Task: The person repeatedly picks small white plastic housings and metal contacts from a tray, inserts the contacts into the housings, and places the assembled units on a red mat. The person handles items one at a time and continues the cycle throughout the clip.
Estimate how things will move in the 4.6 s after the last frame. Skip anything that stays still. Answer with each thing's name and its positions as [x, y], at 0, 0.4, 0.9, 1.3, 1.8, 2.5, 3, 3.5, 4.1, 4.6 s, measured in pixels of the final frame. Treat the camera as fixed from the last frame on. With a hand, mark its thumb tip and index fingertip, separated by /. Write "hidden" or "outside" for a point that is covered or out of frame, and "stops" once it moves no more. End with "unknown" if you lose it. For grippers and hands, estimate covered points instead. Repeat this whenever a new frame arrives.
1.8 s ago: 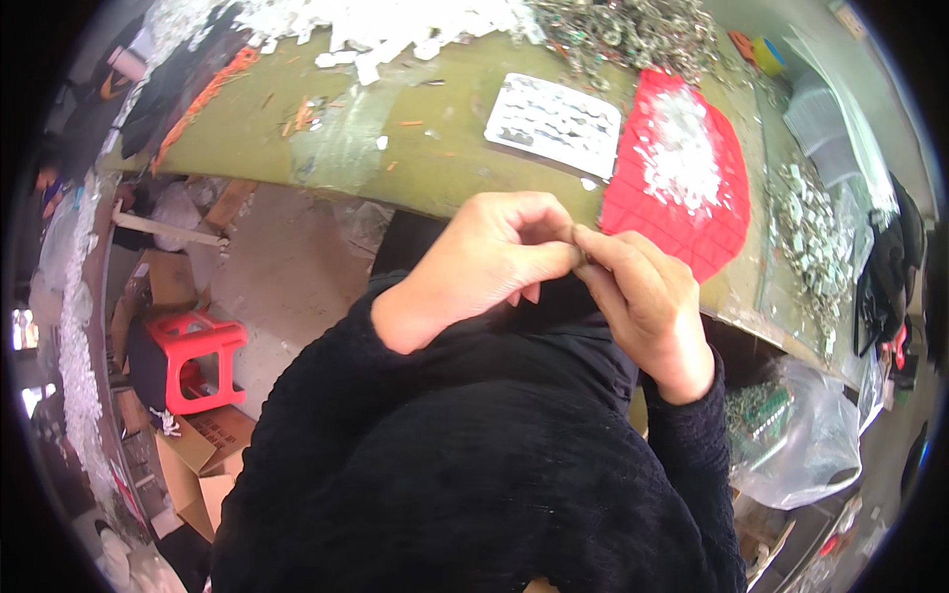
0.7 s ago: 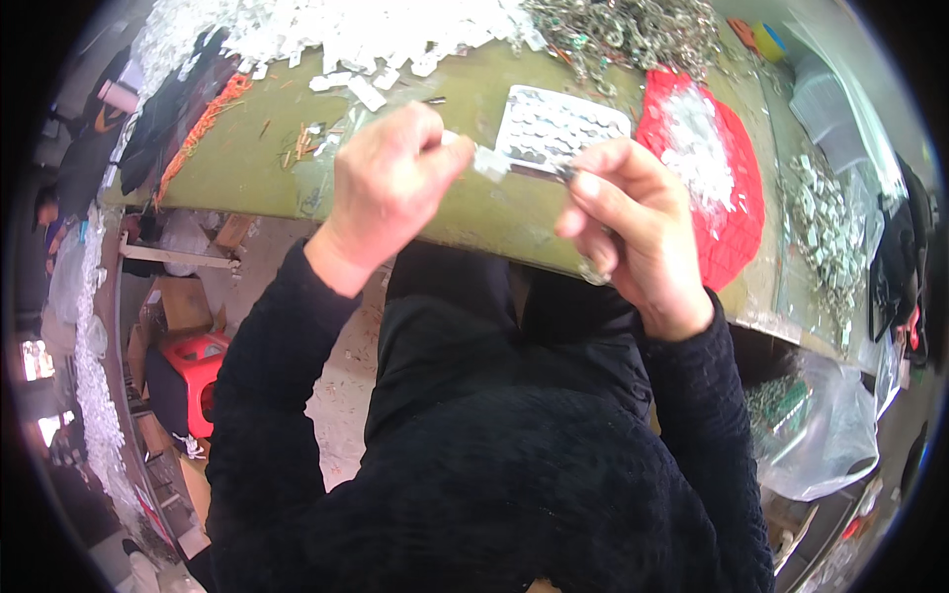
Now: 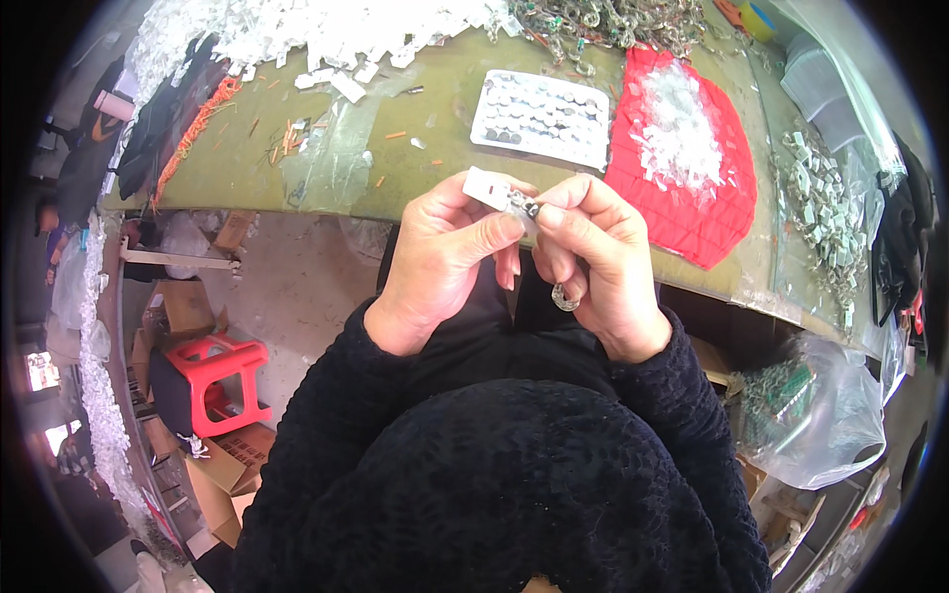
white plastic battery housing: [498, 194] [509, 202] [494, 198] [486, 189] [496, 194] [451, 158] [490, 151] [496, 151] [493, 146] [502, 154]
coiled LED wire with contact: [565, 296] [571, 303] [539, 290] [570, 245] [574, 242] [510, 212] [536, 191] stops
left hand: [514, 217]/[524, 192] [524, 227]/[530, 200] [510, 227]/[511, 198] [495, 199]/[508, 184] [506, 207]/[508, 188] [440, 165]/[476, 148] [482, 163]/[514, 145] stops
right hand: [548, 211]/[546, 214] [555, 219]/[556, 224] [537, 227]/[521, 219] [531, 224]/[538, 210] [536, 219]/[549, 211] [585, 129]/[585, 119] [583, 145]/[588, 133] [569, 135]/[578, 125] [601, 136]/[603, 126] [590, 129]/[591, 115]

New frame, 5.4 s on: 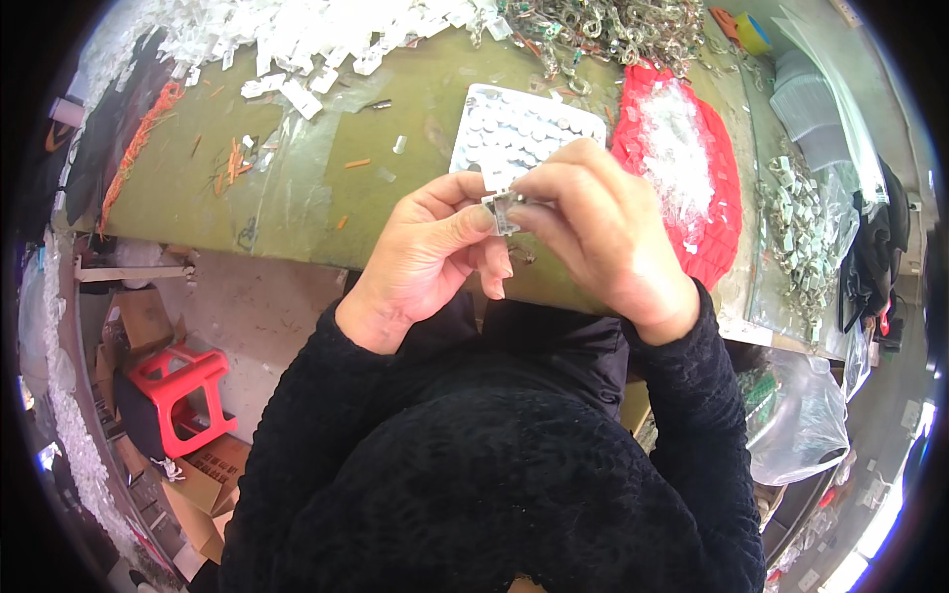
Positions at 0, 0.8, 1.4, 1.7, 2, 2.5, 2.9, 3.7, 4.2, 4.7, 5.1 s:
white plastic battery housing: [498, 197] [502, 219] [491, 197] [496, 200] [502, 210] [504, 217] [525, 289] [546, 336] [547, 325] [559, 318] [560, 312]
coiled LED wire with contact: [520, 256] [515, 285] [514, 260] [517, 254] [520, 261] [522, 262] hidden hidden hidden [575, 343] [572, 350]
silver button battery: [509, 200] [498, 211] [491, 219] [499, 219] hidden hidden hidden hidden hidden hidden hidden
silver button battery: hidden hidden hidden [557, 179] [504, 227] [503, 231] hidden hidden hidden hidden hidden
left hand: [478, 204]/[501, 193] [485, 237]/[503, 227] [468, 206]/[503, 189] [474, 207]/[504, 193] [484, 218]/[507, 205] [488, 229]/[509, 221] [508, 308]/[521, 298] [538, 320]/[558, 318] [555, 328]/[565, 300] [546, 318]/[571, 292] [549, 306]/[577, 296]
right hand: [527, 216]/[532, 192] [500, 242]/[530, 225] [566, 179]/[568, 168] [562, 191]/[573, 175] [518, 234]/[524, 216] [518, 239]/[526, 220] [517, 307]/[523, 254] [565, 365]/[559, 335] [565, 358]/[571, 321] [665, 242]/[667, 225] [641, 273]/[639, 264]

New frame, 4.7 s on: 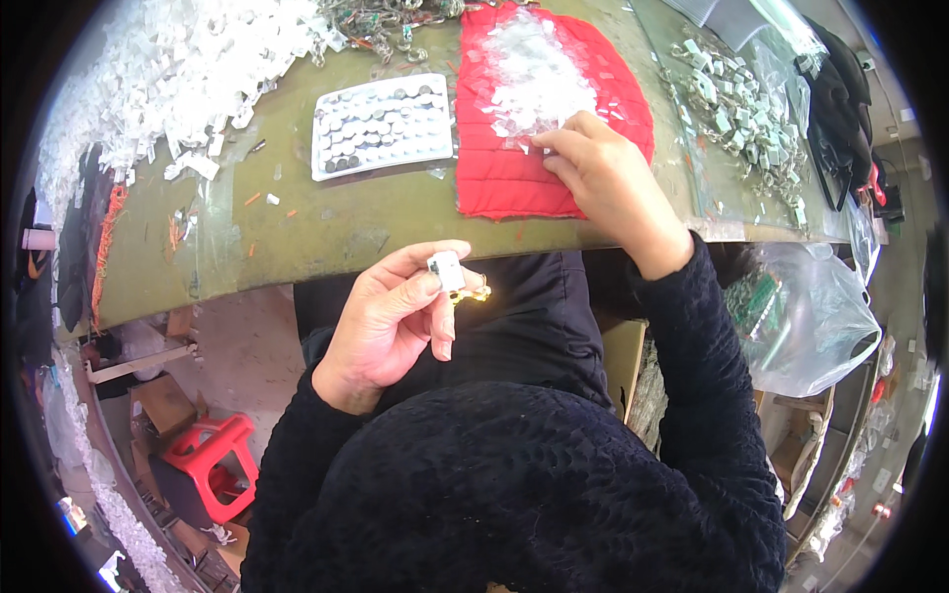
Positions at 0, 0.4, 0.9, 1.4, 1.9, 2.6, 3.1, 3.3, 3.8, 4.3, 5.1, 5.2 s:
white plastic battery housing: [446, 271] [443, 265] [444, 303] [446, 298] [458, 300] hidden hidden hidden hidden hidden hidden hidden
coiled LED wire with contact: [473, 292] [468, 299] [457, 338] [462, 337] [468, 339] hidden hidden hidden hidden hidden hidden hidden
white plastic battery housing: hidden hidden hidden hidden hidden hidden hidden [273, 203] [283, 212] [259, 233] [295, 238] [291, 245]
left hand: [427, 275]/[457, 243] [424, 262]/[460, 245] [426, 295]/[458, 283] [425, 285]/[459, 277] [445, 289]/[470, 285] [210, 146]/[200, 163] [198, 175]/[189, 181] [269, 215]/[262, 203] [287, 229]/[305, 199] [267, 236]/[281, 226] [323, 220]/[334, 211] [318, 226]/[333, 215]
right hand: [555, 161]/[548, 144] [520, 198]/[512, 190] [470, 306]/[457, 298] [472, 296]/[468, 285] [479, 305]/[494, 295] [723, 83]/[728, 41] [460, 180]/[441, 140] [382, 232]/[344, 191] [370, 190]/[339, 157] [452, 34]/[464, 29] [441, 224]/[450, 210] [447, 233]/[456, 218]

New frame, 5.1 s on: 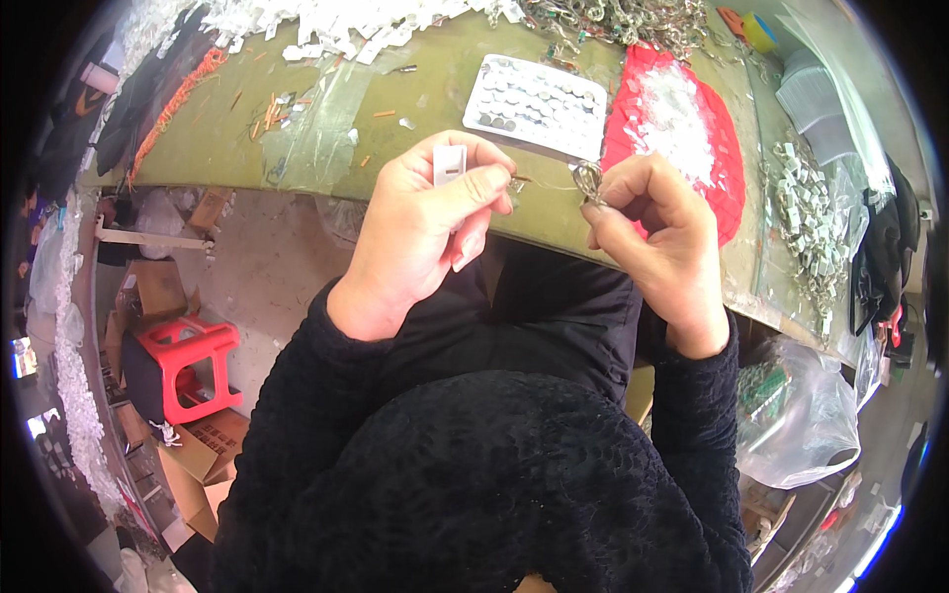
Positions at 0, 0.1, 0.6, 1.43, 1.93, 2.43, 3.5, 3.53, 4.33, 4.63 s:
white plastic battery housing: [449, 165] [447, 169] [469, 191] [488, 217] [493, 209] [478, 208] [494, 216] [494, 216] [484, 210] [484, 208]
coiled LED wire with contact: [584, 181] [594, 194] [587, 253] [528, 250] [535, 242] [551, 279] [532, 302] [529, 303] [533, 295] [535, 279]
left hand: [491, 161]/[499, 158] [488, 164]/[500, 162] [514, 199]/[521, 198] [527, 236]/[519, 240] [525, 216]/[526, 228] [468, 160]/[504, 172] [516, 263]/[518, 218] [517, 263]/[516, 218] [496, 224]/[519, 203] [492, 224]/[524, 205]
right hand: [591, 214]/[605, 206] [596, 224]/[612, 215] [608, 255]/[611, 192] [538, 262]/[540, 241] [546, 257]/[554, 234] [551, 227]/[544, 218] [526, 256]/[517, 237] [524, 259]/[515, 235] [527, 244]/[533, 240] [527, 244]/[526, 245]

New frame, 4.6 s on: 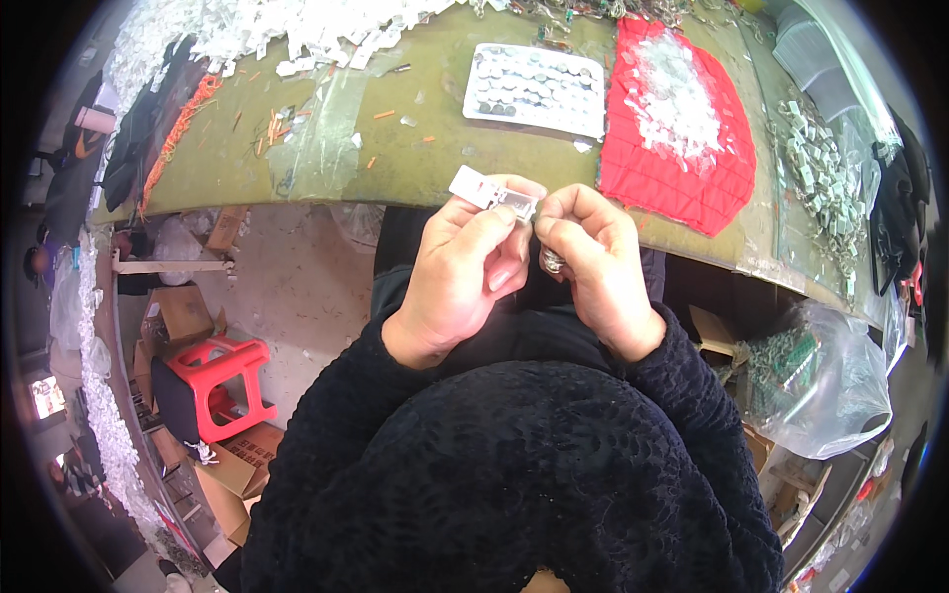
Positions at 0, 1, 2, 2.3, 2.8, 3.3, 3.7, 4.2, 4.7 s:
white plastic battery housing: [492, 194] [504, 194] [468, 126] [478, 128] [486, 130] [493, 124] [495, 123] [506, 162] [449, 155]
coiled LED wire with contact: [552, 261] [566, 258] [510, 189] [517, 182] [517, 170] [507, 180] [508, 187] [495, 230] [477, 215]
silver button battery: hidden hidden hidden hidden hidden [524, 128] [502, 128] [480, 151] [458, 175]
left hand: [502, 209]/[533, 188] [519, 207]/[546, 194] [446, 132]/[502, 122] [455, 133]/[508, 124] [469, 134]/[511, 128] [472, 129]/[497, 130] [476, 128]/[498, 127] [490, 173]/[512, 167] [427, 167]/[467, 155]
right hand: [540, 226]/[539, 227] [546, 223]/[546, 227] [571, 90]/[577, 81] [568, 106]/[568, 96] [560, 105]/[565, 100] [539, 141]/[536, 114] [520, 138]/[522, 121] [502, 181]/[532, 156] [524, 119]/[522, 107]

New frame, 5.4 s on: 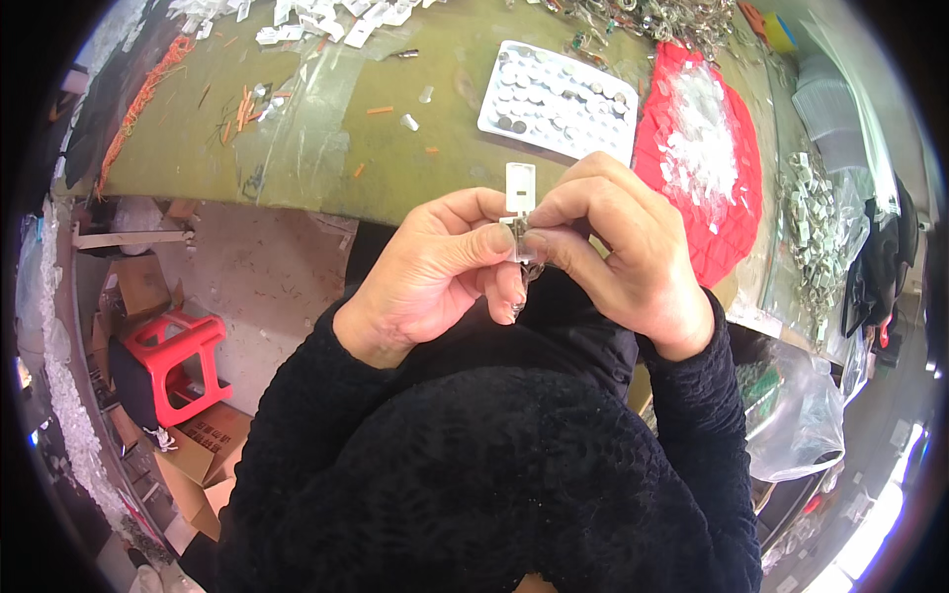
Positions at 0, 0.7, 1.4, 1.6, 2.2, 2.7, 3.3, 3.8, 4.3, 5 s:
white plastic battery housing: [519, 208] [544, 308] [561, 279] [557, 267] [566, 270] [583, 280] [569, 279] [584, 291] hidden hidden
coiled LED wire with contact: [531, 271] [528, 355] [560, 339] [556, 329] [592, 320] [577, 339] [565, 339] [577, 346] hidden hidden
left hand: [497, 225]/[524, 222] [523, 326]/[543, 313] [547, 284]/[564, 261] [556, 278]/[566, 246] [549, 264]/[577, 252] [569, 267]/[594, 269] [555, 261]/[581, 260] [578, 283]/[584, 275] [524, 163]/[530, 156] [522, 191]/[530, 182]
right hand: [540, 239]/[546, 220] [559, 323]/[552, 301] [591, 311]/[590, 274] [573, 318]/[588, 265] [695, 210]/[703, 209] [646, 257]/[641, 245] [602, 274]/[609, 270] [601, 307]/[614, 287] [810, 186]/[819, 161] [704, 31]/[694, 26]

